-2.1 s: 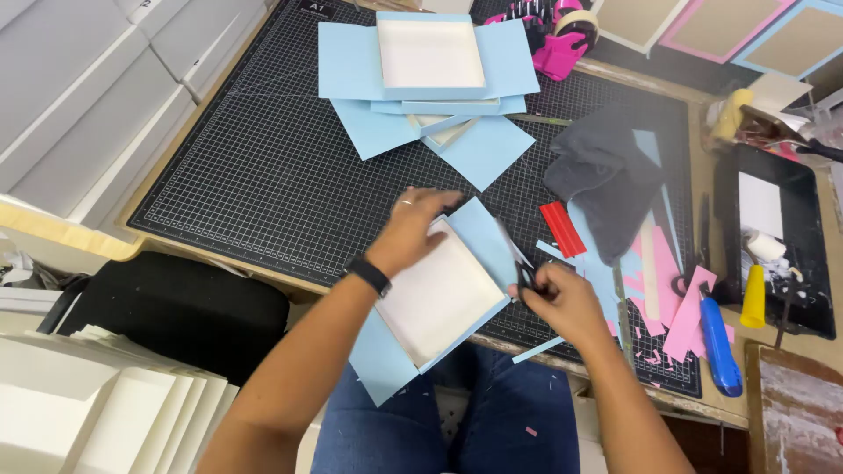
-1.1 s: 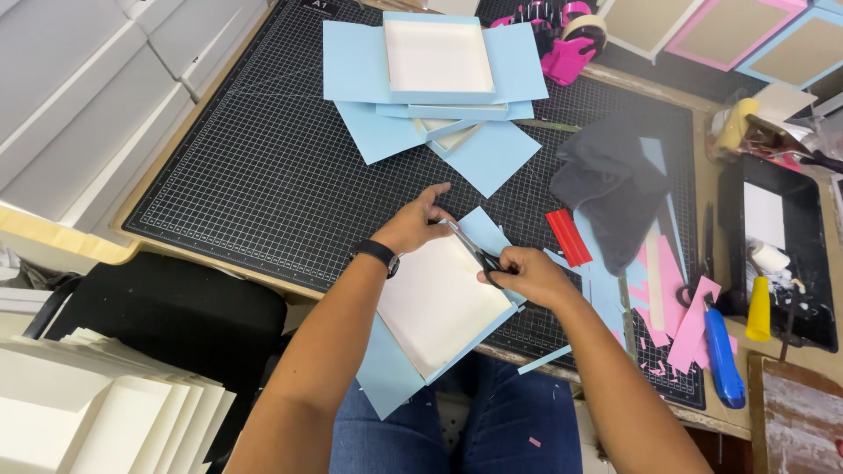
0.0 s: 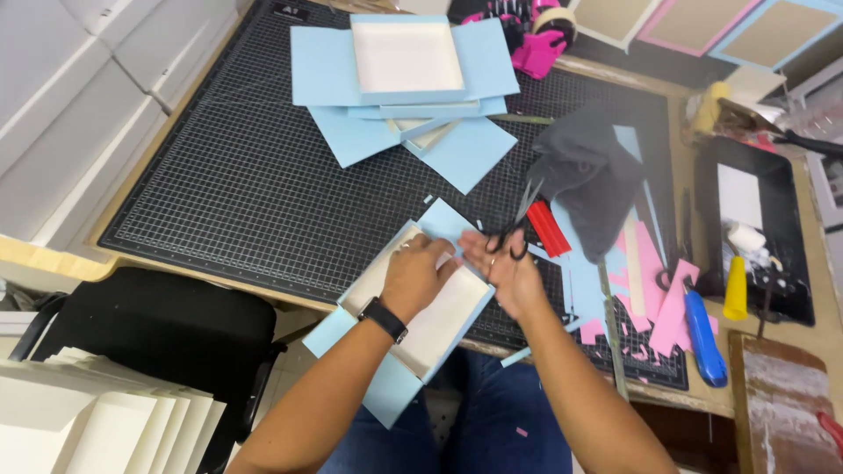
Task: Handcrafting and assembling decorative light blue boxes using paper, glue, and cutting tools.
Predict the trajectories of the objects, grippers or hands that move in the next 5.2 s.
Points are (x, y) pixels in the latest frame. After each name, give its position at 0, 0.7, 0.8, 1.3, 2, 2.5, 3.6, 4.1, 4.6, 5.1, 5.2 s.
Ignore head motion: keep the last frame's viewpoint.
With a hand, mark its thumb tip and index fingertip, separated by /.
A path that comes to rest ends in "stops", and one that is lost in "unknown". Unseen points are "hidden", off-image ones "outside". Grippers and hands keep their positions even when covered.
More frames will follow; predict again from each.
light blue box with white interior and flaps: (414, 303) (357, 293) (356, 284) (360, 275) (395, 319) (391, 324) (167, 303) (423, 262) (454, 270) (440, 276) (442, 276)
black-handled scissors: (515, 222) (539, 229) (553, 236) (517, 278) (468, 349) (510, 316) (611, 305) stops
left hand: (456, 262)/(452, 253) (415, 311)/(418, 299) (406, 313)/(417, 295) (434, 287)/(427, 279) (443, 353)/(434, 347) (439, 359)/(428, 350) (122, 371)/(106, 357) (463, 326)/(459, 319) (502, 318)/(494, 301) (431, 279)/(430, 251) (425, 283)/(424, 255)
right hand: (523, 230)/(486, 245) (529, 226)/(515, 231) (534, 243)/(523, 240) (501, 292)/(505, 301) (475, 371)/(495, 351) (505, 343)/(513, 345) (425, 230)/(460, 200) (525, 307)/(532, 281) (709, 344)/(739, 336) (460, 264)/(453, 234) (467, 267)/(463, 231)

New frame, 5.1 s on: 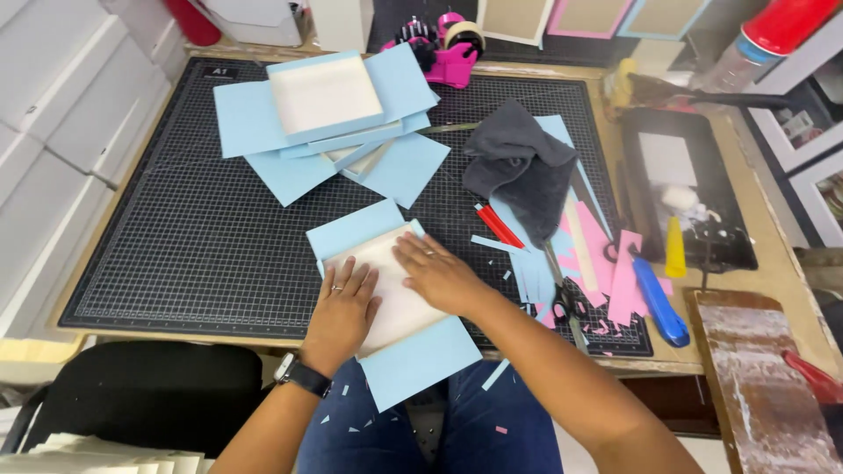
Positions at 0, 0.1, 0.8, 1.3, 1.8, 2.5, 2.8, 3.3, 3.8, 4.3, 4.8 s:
light blue box with white interior and flaps: (389, 295) (389, 295) (412, 291) (405, 295) (435, 290) (441, 289) (437, 292) stops
thin black glue brush: (706, 263) (706, 263) (706, 263) (738, 250) (745, 212) (759, 212) (719, 249) (509, 252) (508, 249) (508, 236) (499, 253)
left hand: (380, 299)/(376, 273) (374, 305)/(370, 277) (383, 304)/(386, 257) (410, 243)/(418, 217) (438, 241)/(438, 218) (474, 250)/(440, 210) (475, 255)/(440, 207) (478, 253)/(438, 203) (475, 254)/(437, 202) (474, 251)/(437, 202) (439, 248)/(454, 213)
right hand: (404, 280)/(393, 252) (411, 280)/(402, 247) (621, 237)/(624, 215) (733, 254)/(734, 249) (755, 207)/(733, 218) (747, 201)/(747, 207) (705, 217)/(694, 232) (507, 246)/(493, 244) (506, 241)/(491, 241) (510, 245)/(495, 238) (480, 271)/(491, 260)

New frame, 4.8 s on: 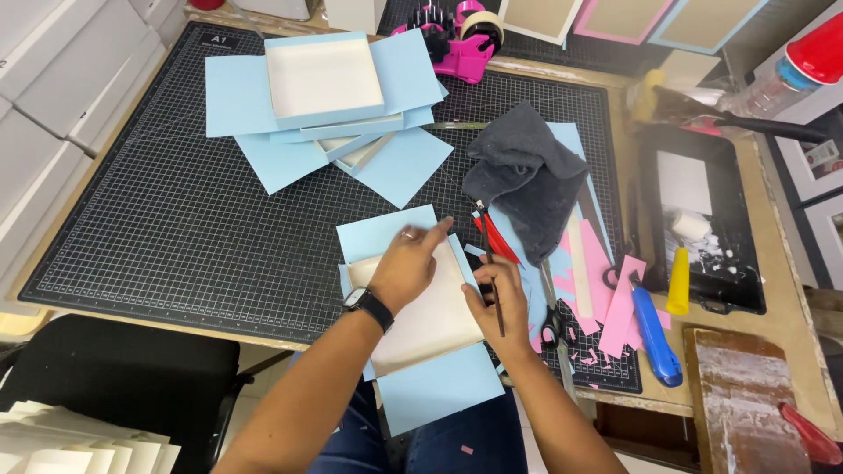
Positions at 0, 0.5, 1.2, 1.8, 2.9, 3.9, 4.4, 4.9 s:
light blue box with white interior and flaps: (416, 308) (421, 308) (416, 313) (414, 308) (397, 311) (397, 311) (397, 311) (404, 308)
thin black glue brush: (491, 270) (492, 271) (490, 272) (500, 274) (398, 314) (397, 317) (384, 322) (363, 318)
left hand: (429, 255)/(448, 220) (436, 228)/(441, 218) (441, 243)/(457, 218) (420, 247)/(416, 188) (303, 265)/(290, 228) (272, 316)/(284, 308) (247, 307)/(275, 282) (349, 277)/(317, 227)
right hand: (469, 286)/(481, 276) (468, 289)/(479, 279) (467, 291)/(475, 281) (479, 288)/(485, 275) (405, 316)/(397, 304) (403, 319)/(398, 304) (391, 321)/(385, 311) (373, 315)/(362, 308)

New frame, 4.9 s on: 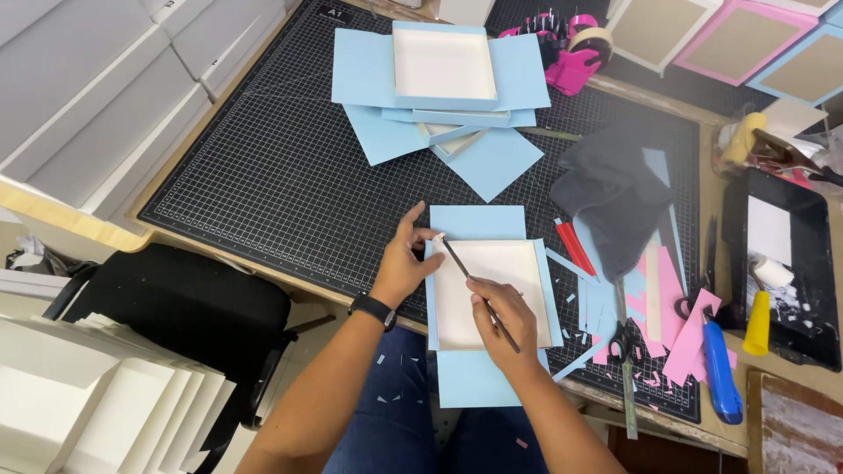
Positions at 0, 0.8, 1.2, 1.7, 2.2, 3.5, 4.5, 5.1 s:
light blue box with white interior and flaps: (489, 295) (488, 296) (488, 296) (486, 296) (485, 297) (465, 281) (485, 288) (484, 289)
thin black glue brush: (479, 294) (478, 293) (492, 326) (496, 324) (499, 324) (581, 327) (494, 293) (479, 279)
left hand: (442, 256)/(420, 204) (440, 257)/(422, 206) (444, 255)/(420, 201) (434, 226)/(439, 209) (428, 247)/(454, 206) (434, 275)/(449, 233) (450, 253)/(412, 193) (442, 252)/(416, 197)
right hand: (474, 295)/(467, 286) (473, 294)/(465, 286) (460, 359)/(474, 342) (466, 358)/(481, 342) (466, 355)/(482, 344) (550, 342)/(559, 328) (489, 295)/(484, 285) (477, 280)/(470, 272)

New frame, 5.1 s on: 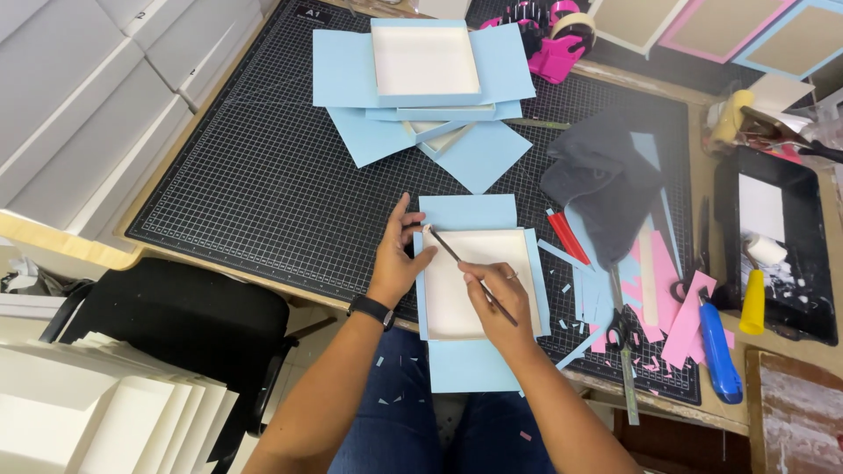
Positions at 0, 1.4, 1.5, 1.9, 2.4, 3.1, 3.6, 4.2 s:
thin black glue brush: (472, 275) (494, 320) (497, 318) (497, 318) (495, 317) (500, 321) (504, 320) (589, 302)
left hand: (434, 250)/(404, 197) (437, 258)/(422, 207) (433, 251)/(432, 206) (408, 211)/(420, 223) (429, 233)/(423, 232) (434, 225)/(436, 229) (431, 241)/(427, 227) (512, 234)/(517, 187)
right hand: (469, 276)/(461, 269) (469, 345)/(476, 337) (471, 345)/(478, 334) (471, 346)/(477, 336) (470, 344)/(479, 334) (472, 346)/(481, 336) (474, 349)/(482, 331) (581, 299)/(581, 284)

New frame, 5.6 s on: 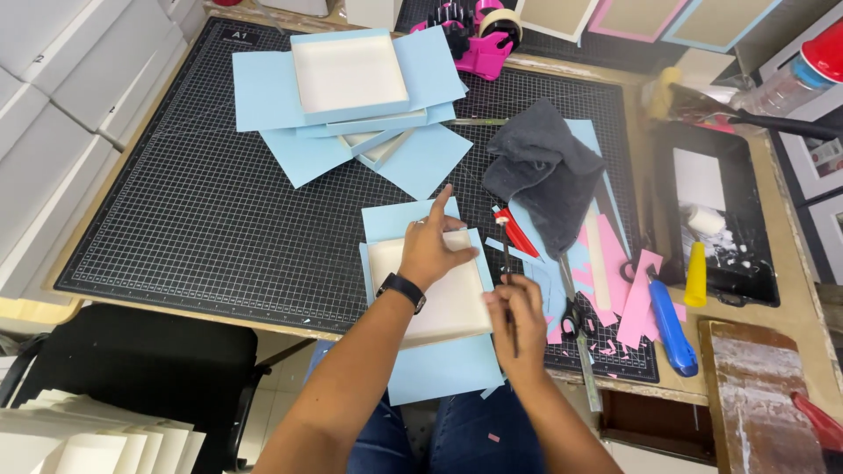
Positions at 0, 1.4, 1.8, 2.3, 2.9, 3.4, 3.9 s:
thin black glue brush: (508, 287) (501, 291) (502, 292) (518, 293) (726, 283) (722, 296) (722, 296)
left hand: (473, 254)/(448, 189) (459, 235)/(480, 218) (454, 235)/(479, 198) (464, 236)/(472, 180) (535, 191)/(536, 190) (534, 191)/(522, 192) (524, 268)/(484, 245)
right hand: (489, 295)/(492, 295) (481, 305)/(489, 303) (481, 306)/(489, 303) (483, 309)/(499, 301) (731, 286)/(733, 282) (607, 314)/(605, 305) (525, 249)/(526, 237)

